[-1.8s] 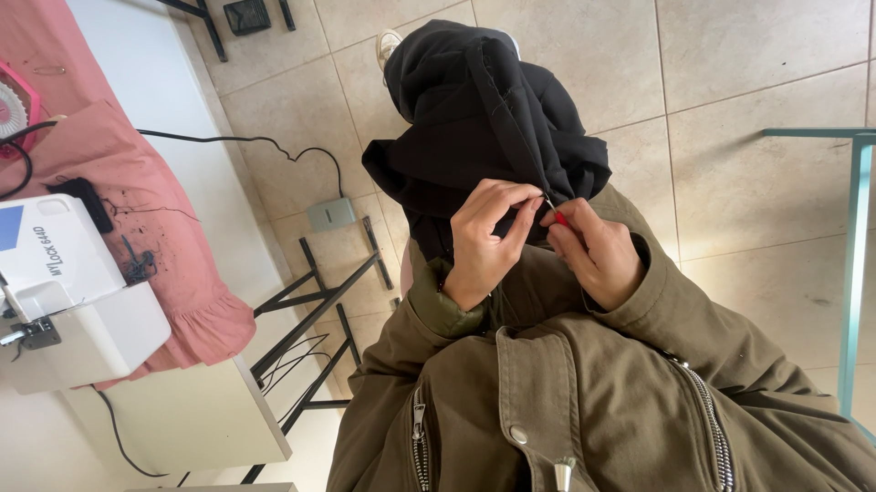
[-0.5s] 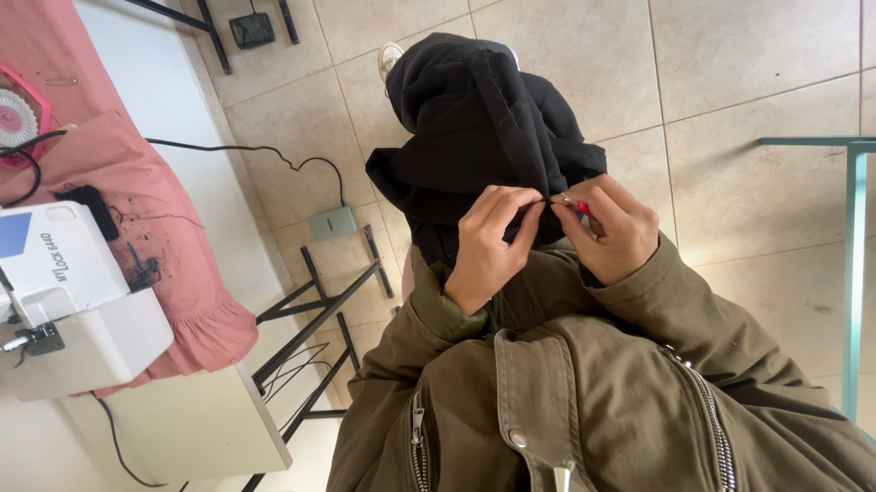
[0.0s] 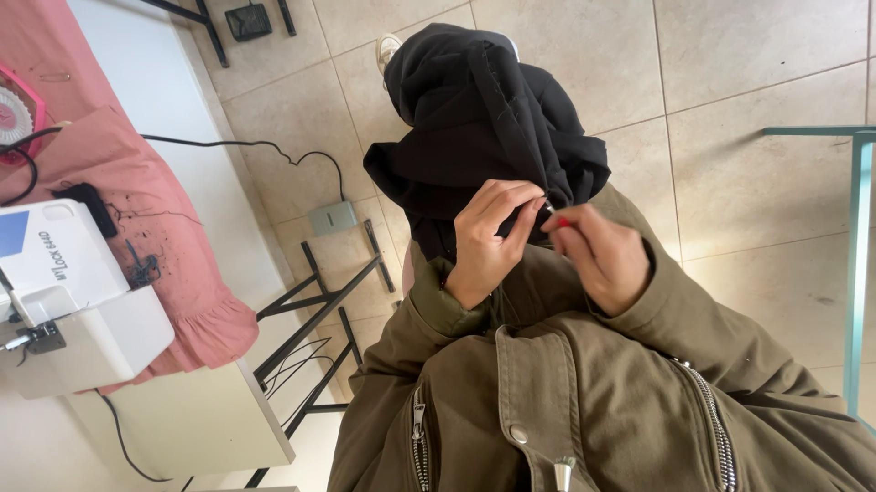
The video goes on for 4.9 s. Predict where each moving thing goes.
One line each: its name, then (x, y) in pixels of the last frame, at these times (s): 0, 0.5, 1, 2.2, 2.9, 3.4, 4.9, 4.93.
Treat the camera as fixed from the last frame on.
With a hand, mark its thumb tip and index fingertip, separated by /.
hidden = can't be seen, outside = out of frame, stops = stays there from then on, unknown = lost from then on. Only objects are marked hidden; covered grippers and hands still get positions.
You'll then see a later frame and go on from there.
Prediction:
red seam ripper: (561, 220) (562, 215) (563, 215) (576, 208) (560, 222) (564, 217) (557, 220) (557, 221)
right hand: (566, 231)/(556, 221) (567, 224)/(554, 226) (568, 222)/(555, 224) (557, 214)/(563, 201) (557, 233)/(554, 225) (566, 224)/(558, 230) (559, 229)/(549, 223) (559, 229)/(549, 223)

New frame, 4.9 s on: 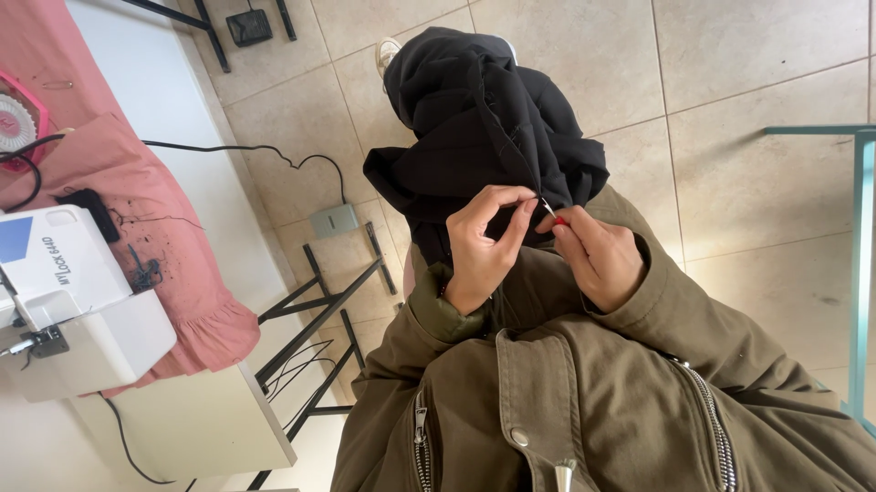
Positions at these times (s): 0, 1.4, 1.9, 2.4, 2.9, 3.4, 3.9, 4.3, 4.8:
red seam ripper: (558, 220) (591, 194) (595, 200) (589, 203) (563, 224) (562, 220) (591, 207) (592, 212) (599, 205)
left hand: (532, 198)/(530, 192) (546, 207)/(543, 201) (533, 202)/(531, 198) (537, 202)/(533, 196) (536, 200)/(532, 197) (543, 206)/(543, 199) (551, 211)/(547, 205) (542, 210)/(536, 199) (540, 205)/(538, 198)
right hand: (560, 228)/(550, 222) (557, 209)/(567, 178) (568, 201)/(574, 195) (565, 208)/(571, 198) (557, 234)/(551, 227) (557, 231)/(552, 226) (566, 210)/(573, 200) (563, 214)/(570, 206) (567, 211)/(578, 194)

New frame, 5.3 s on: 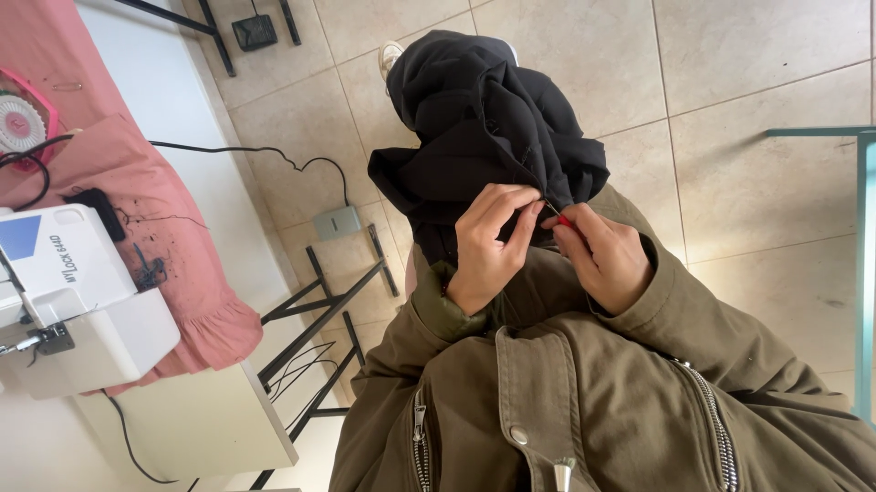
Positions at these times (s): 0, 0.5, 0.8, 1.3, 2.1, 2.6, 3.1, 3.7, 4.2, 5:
black fabric garment: (489, 148) (489, 150) (488, 151) (488, 151) (484, 157) (469, 170) (475, 167) (480, 153) stops
red seam ripper: (563, 220) (563, 218) (563, 217) (564, 218) (564, 217) (559, 203) (538, 205) (561, 231) (561, 218) (595, 208)
left hand: (538, 201)/(536, 194) (541, 204)/(539, 197) (543, 205)/(541, 198) (542, 205)/(540, 198) (547, 222)/(554, 208) (525, 220)/(527, 213) (521, 212)/(519, 205) (537, 208)/(535, 201) (541, 206)/(539, 199) (549, 216)/(548, 209)
right hand: (559, 231)/(558, 222) (566, 226)/(557, 225) (567, 225)/(558, 225) (569, 225)/(558, 224) (570, 225)/(563, 236) (541, 215)/(547, 205) (534, 218)/(539, 211) (565, 242)/(552, 242) (570, 224)/(555, 234) (564, 212)/(569, 203)

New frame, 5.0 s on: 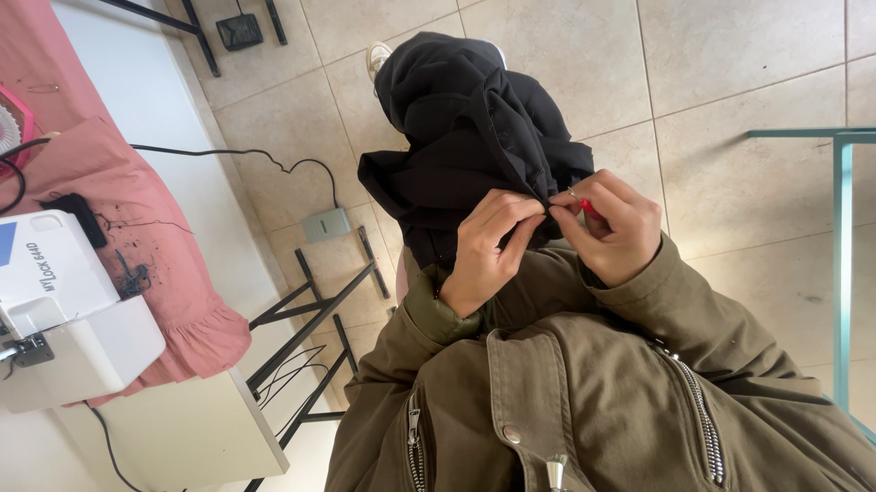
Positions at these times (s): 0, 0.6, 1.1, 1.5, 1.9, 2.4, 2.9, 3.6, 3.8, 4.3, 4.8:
black fabric garment: (476, 150) (478, 150) (482, 156) (470, 169) (421, 177) (398, 206) (452, 196) (474, 168) (460, 176) (459, 162) (471, 172)
red seam ripper: (586, 206) (597, 198) (580, 211) (609, 186) (522, 214) (457, 186) (593, 89) (599, 113) (585, 161) (621, 159) (635, 171)
left hand: (541, 215)/(540, 208) (532, 213)/(521, 206) (452, 167)/(466, 165) (361, 102)/(374, 110) (216, 95)/(233, 61) (258, 112)/(279, 94) (323, 135)/(343, 167) (433, 141)/(443, 159) (454, 153)/(463, 165) (495, 204)/(510, 191) (490, 205)/(463, 228)
right hand: (556, 211)/(560, 202) (561, 203)/(570, 201) (541, 207)/(566, 189) (557, 196)/(577, 158) (504, 226)/(508, 213) (423, 211)/(438, 147) (563, 96)/(563, 118) (565, 114)/(554, 136) (528, 185)/(526, 139) (582, 163)/(554, 142) (591, 165)/(589, 191)

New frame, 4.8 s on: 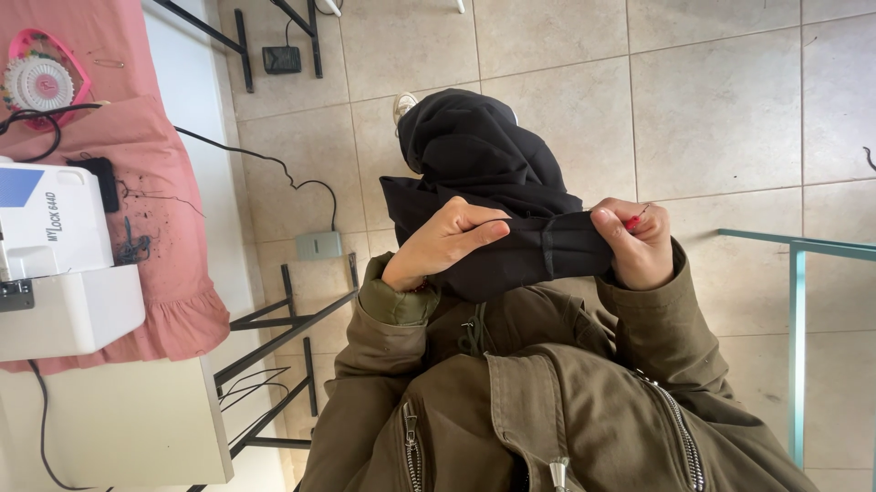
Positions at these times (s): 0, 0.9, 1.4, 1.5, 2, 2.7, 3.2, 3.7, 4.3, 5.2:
red seam ripper: (632, 223) (631, 224) (618, 223) (617, 221) (649, 209) (659, 208) (660, 209) (666, 208) (667, 206) (705, 175)
left hand: (509, 226)/(478, 245) (507, 229)/(481, 247) (529, 262)/(518, 264) (525, 256)/(526, 264) (473, 254)/(459, 263) (455, 234)/(419, 246) (449, 228)/(452, 227) (434, 231)/(435, 234) (435, 230)/(435, 235) (455, 236)/(463, 214)
right hand: (595, 212)/(590, 234) (593, 213)/(594, 238) (580, 214)/(578, 229) (579, 213)/(574, 226) (611, 195)/(603, 215) (621, 192)/(613, 213) (612, 206)/(612, 192) (635, 195)/(621, 197) (633, 191)/(622, 195) (669, 173)/(675, 153)

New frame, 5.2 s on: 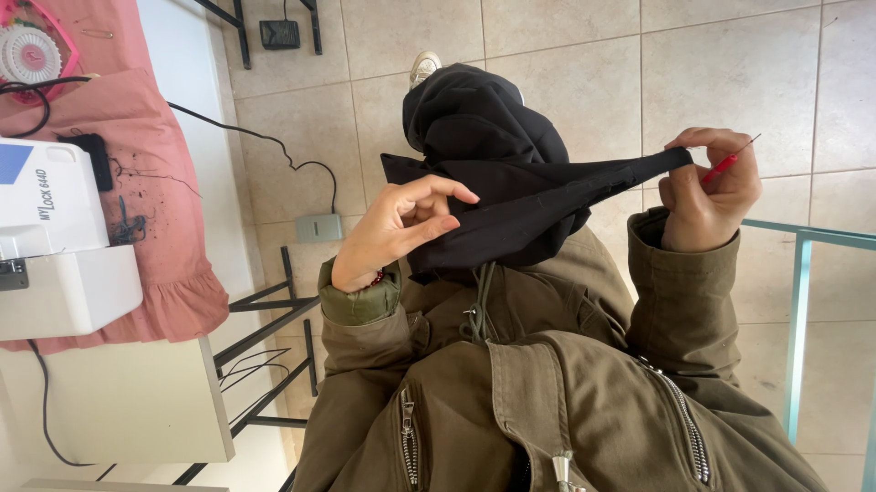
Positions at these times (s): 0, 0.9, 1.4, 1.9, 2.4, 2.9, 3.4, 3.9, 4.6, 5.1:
black fabric garment: (504, 180) (501, 174) (502, 179) (501, 176) (498, 181) (508, 184) (509, 164) stops
red seam ripper: (723, 165) (712, 162) (712, 167) (629, 183) (654, 201) (646, 191) (639, 196) (650, 196) (635, 203) (634, 196)
left hand: (461, 225)/(470, 202) (440, 198)/(435, 198) (412, 198)/(425, 207) (464, 191)/(477, 158) (440, 199)/(458, 181) (432, 185)/(438, 136) (536, 196)/(559, 173) (545, 204)/(553, 192) (502, 226)/(519, 216) (497, 224)/(522, 213)
right hand: (684, 164)/(692, 142) (675, 157)/(679, 149) (669, 163)/(673, 167) (579, 185)/(602, 143) (614, 196)/(611, 190) (619, 185)/(610, 189) (588, 231)/(611, 188) (605, 200)/(612, 193) (623, 214)/(610, 209) (609, 212)/(608, 204)

